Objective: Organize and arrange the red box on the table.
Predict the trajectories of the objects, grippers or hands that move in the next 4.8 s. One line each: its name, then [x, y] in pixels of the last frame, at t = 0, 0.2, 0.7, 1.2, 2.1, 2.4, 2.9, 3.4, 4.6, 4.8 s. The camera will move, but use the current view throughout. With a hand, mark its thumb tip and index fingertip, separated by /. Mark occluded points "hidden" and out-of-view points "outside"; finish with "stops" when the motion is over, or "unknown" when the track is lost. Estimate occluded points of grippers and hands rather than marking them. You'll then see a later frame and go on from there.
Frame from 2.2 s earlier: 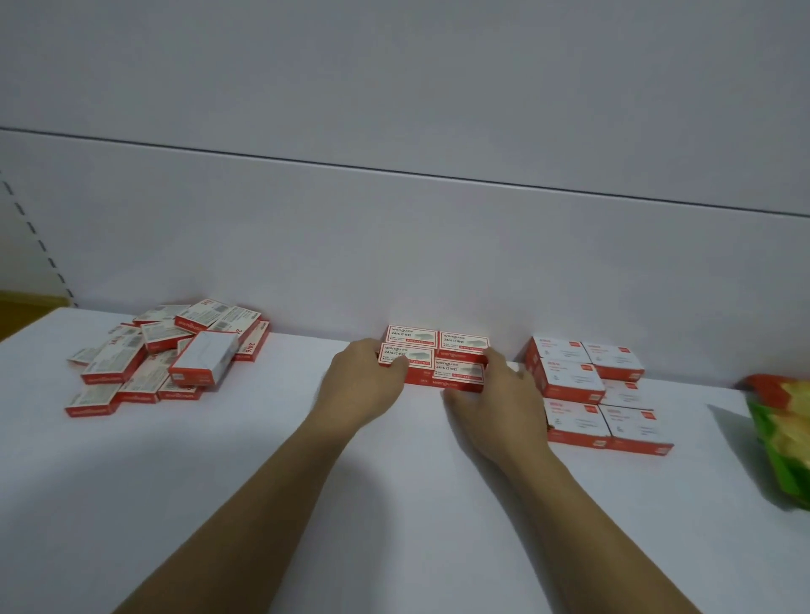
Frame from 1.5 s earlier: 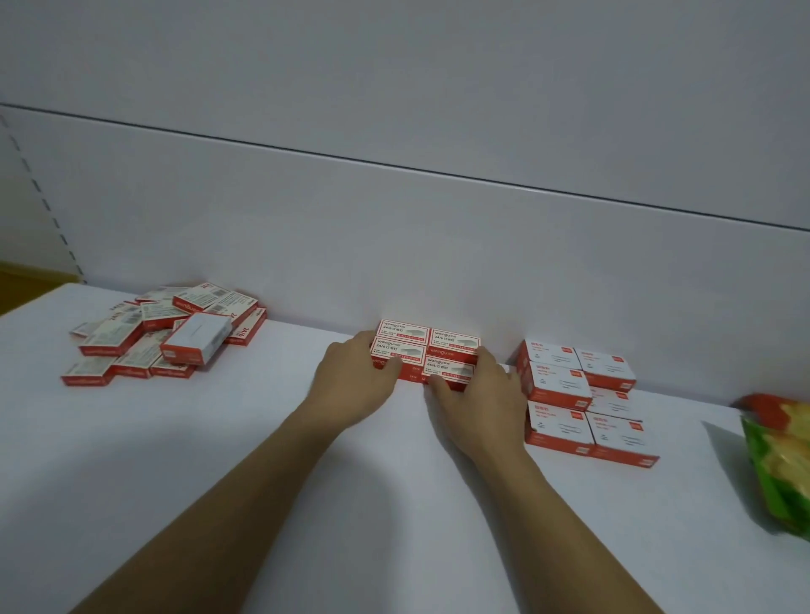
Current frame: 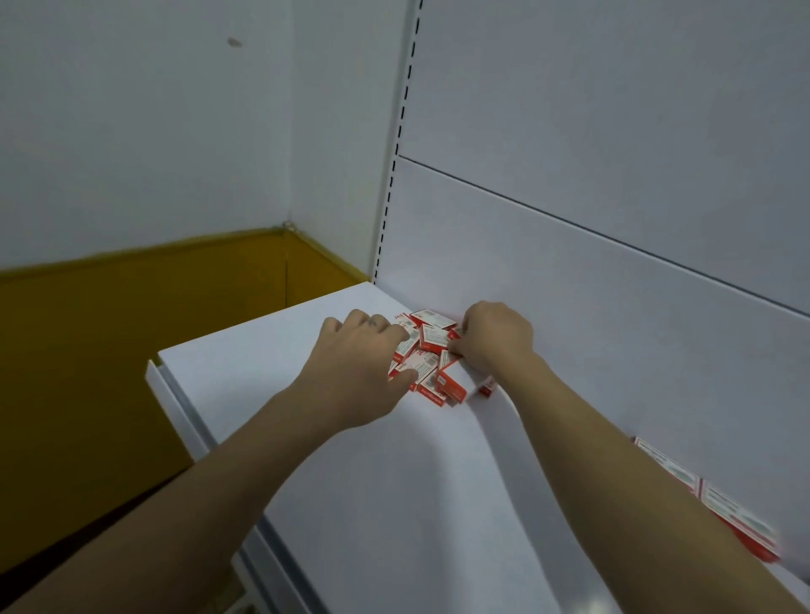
small red and white staple box: [456, 333] [471, 320] [550, 333] [730, 447] [774, 569] [765, 551] [772, 524] [738, 539] [742, 549] [742, 549]
left hand: [425, 363]/[409, 323] [438, 352]/[424, 318] [514, 348]/[509, 306] [717, 464]/[717, 406] [756, 581]/[768, 522] [743, 546]/[752, 504] [696, 525]/[688, 481] [668, 530]/[655, 506] [512, 386]/[513, 345] [431, 358]/[424, 318]
right hand: [450, 340]/[469, 333] [471, 322]/[479, 326] [564, 341]/[559, 332] [755, 460]/[758, 438] [797, 580]/[791, 559] [804, 573]/[806, 563] [759, 542]/[785, 504] [753, 557]/[755, 524] [538, 396]/[559, 338] [457, 361]/[473, 316]

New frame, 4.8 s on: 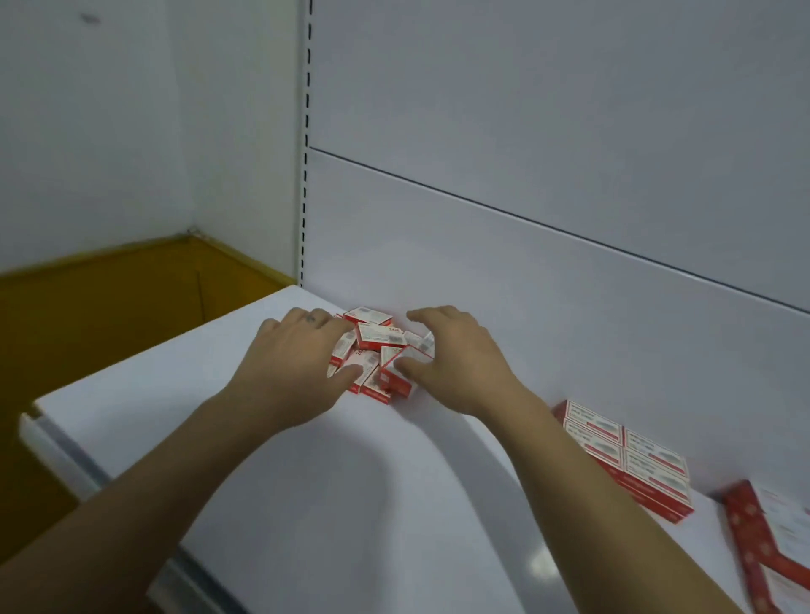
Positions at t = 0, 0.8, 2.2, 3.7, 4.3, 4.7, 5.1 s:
small red and white staple box: [381, 335] [361, 331] [508, 420] [592, 492] [589, 488] [580, 477] [577, 475]
left hand: [369, 357]/[357, 316] [328, 337]/[322, 299] [497, 422]/[511, 363] [595, 502]/[594, 475] [591, 496]/[576, 440] [593, 496]/[567, 443] [583, 482]/[563, 449]
right hand: [395, 355]/[406, 308] [347, 333]/[375, 321] [513, 425]/[517, 399] [633, 507]/[636, 478] [601, 494]/[635, 469] [590, 487]/[609, 483] [589, 485]/[610, 472]

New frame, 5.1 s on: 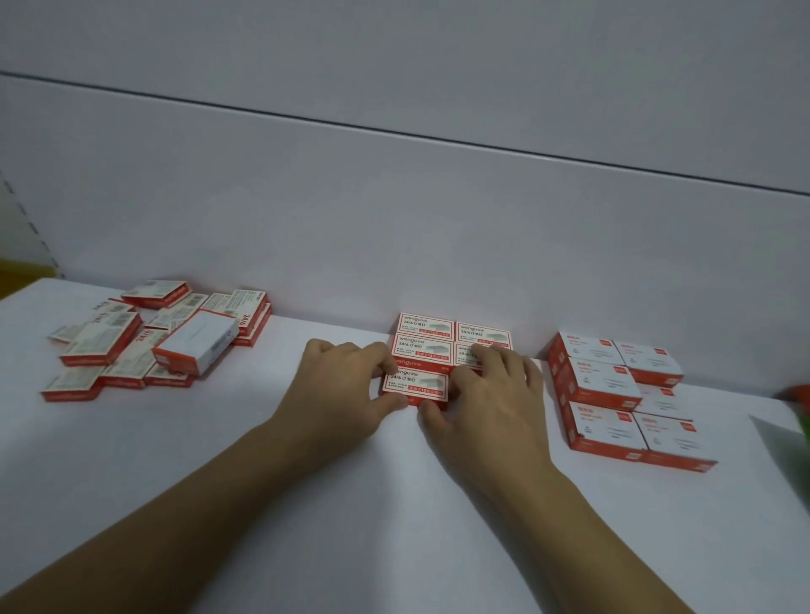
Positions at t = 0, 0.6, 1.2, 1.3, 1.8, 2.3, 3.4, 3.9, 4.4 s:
small red and white staple box: [99, 339] [99, 339] [99, 339] [94, 339] [72, 340] [101, 307] [467, 352] [444, 395] [459, 389]
left hand: [417, 390]/[399, 364] [316, 347]/[305, 310] outside outside outside [62, 344]/[29, 277] [463, 390]/[467, 335] [460, 425]/[460, 368] [469, 426]/[460, 365]
right hand: [423, 391]/[447, 370] [339, 346]/[359, 295] [34, 358]/[86, 304] [12, 345]/[88, 317] [67, 344]/[84, 308] [120, 328]/[82, 259] [450, 365]/[469, 323] [485, 380]/[449, 374] [471, 400]/[475, 363]

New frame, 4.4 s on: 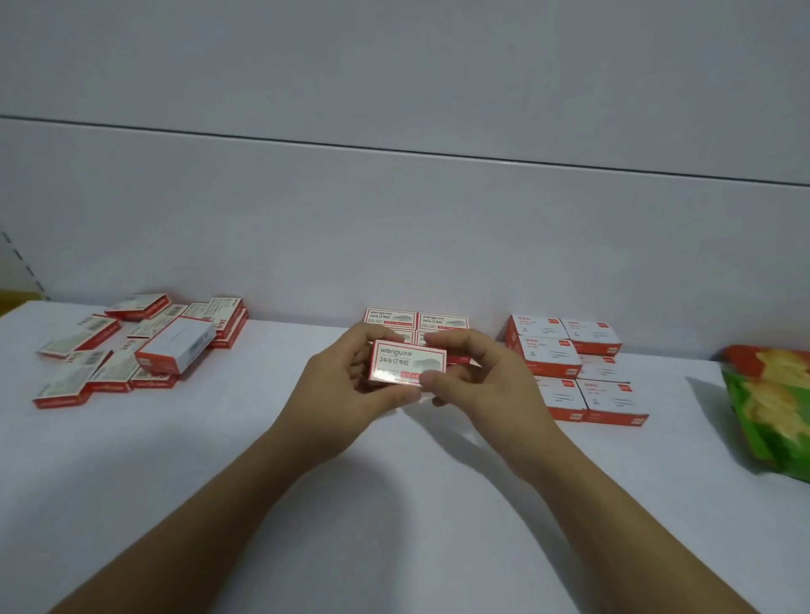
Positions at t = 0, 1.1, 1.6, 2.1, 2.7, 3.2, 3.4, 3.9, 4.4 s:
small red and white staple box: [408, 363] [432, 374] [428, 375] stops
small red and white staple box: [71, 379] [71, 379] [71, 379] [71, 379] [57, 351] [184, 286] [265, 305] [282, 339] [279, 347]
left hand: [419, 396]/[408, 343] [393, 390]/[397, 355] [341, 359]/[341, 319] [34, 354]/[12, 306] [1, 377]/outside [205, 315]/[196, 236] [289, 331]/[294, 273] [285, 363]/[282, 317] [271, 339]/[290, 325]
right hand: [422, 374]/[424, 342] [436, 388]/[445, 384] [349, 342]/[365, 293] [74, 329]/[89, 289] [33, 391]/[48, 315] [170, 319]/[201, 256] [243, 321]/[281, 275] [330, 328]/[320, 321] [300, 343]/[299, 317]

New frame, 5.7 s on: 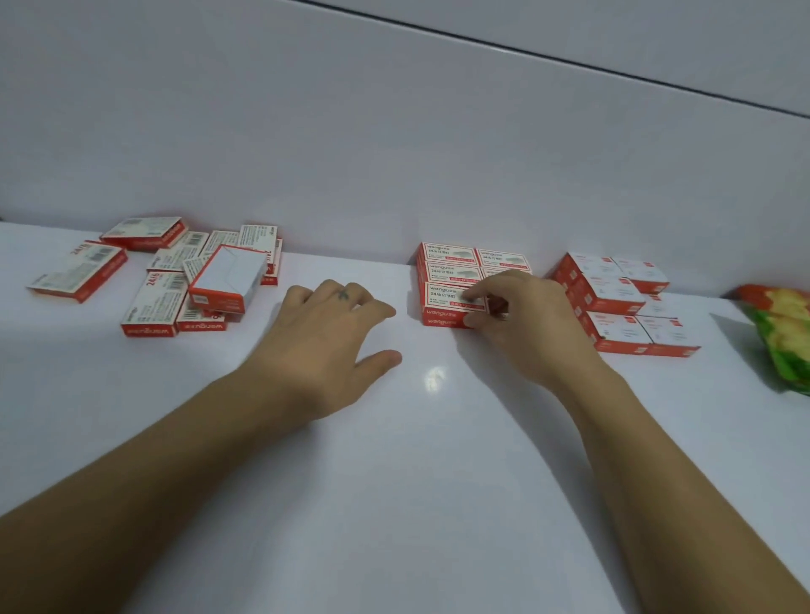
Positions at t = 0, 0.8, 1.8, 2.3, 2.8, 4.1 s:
small red and white staple box: [143, 230] [143, 230] [143, 230] [143, 230] [126, 230] [368, 217]
left hand: [405, 339]/[401, 292] [404, 343]/[405, 294] [398, 312]/[400, 261] [146, 234]/[133, 185] [78, 233]/[70, 191] [349, 219]/[337, 134]
right hand: [469, 313]/[464, 292] [480, 309]/[471, 294] [424, 293]/[442, 240] [215, 235]/[228, 190] [122, 247]/[143, 225] [378, 240]/[370, 200]

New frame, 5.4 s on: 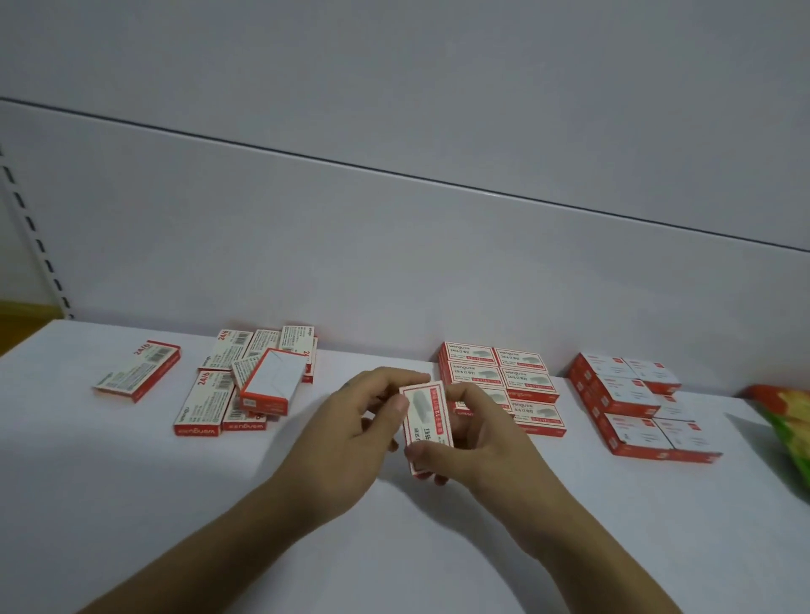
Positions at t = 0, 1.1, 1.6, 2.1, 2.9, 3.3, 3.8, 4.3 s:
small red and white staple box: [427, 424] [434, 369] [547, 359] [534, 404] [539, 402] stops
small red and white staple box: [137, 370] [137, 370] [137, 370] [137, 370] [137, 370] [137, 370] [110, 380] [138, 330]
left hand: [404, 394]/[433, 377] [425, 396]/[422, 338] [523, 381]/[508, 312] [494, 416]/[486, 386] [461, 385]/[448, 341] [228, 366]/[201, 316] [26, 388]/[8, 334] [96, 350]/[89, 282]
right hand: [407, 447]/[420, 404] [446, 394]/[452, 341] [555, 379]/[551, 338] [551, 421]/[540, 397] [507, 383]/[503, 332] [254, 361]/[250, 305] [96, 402]/[135, 364] [98, 363]/[141, 301]

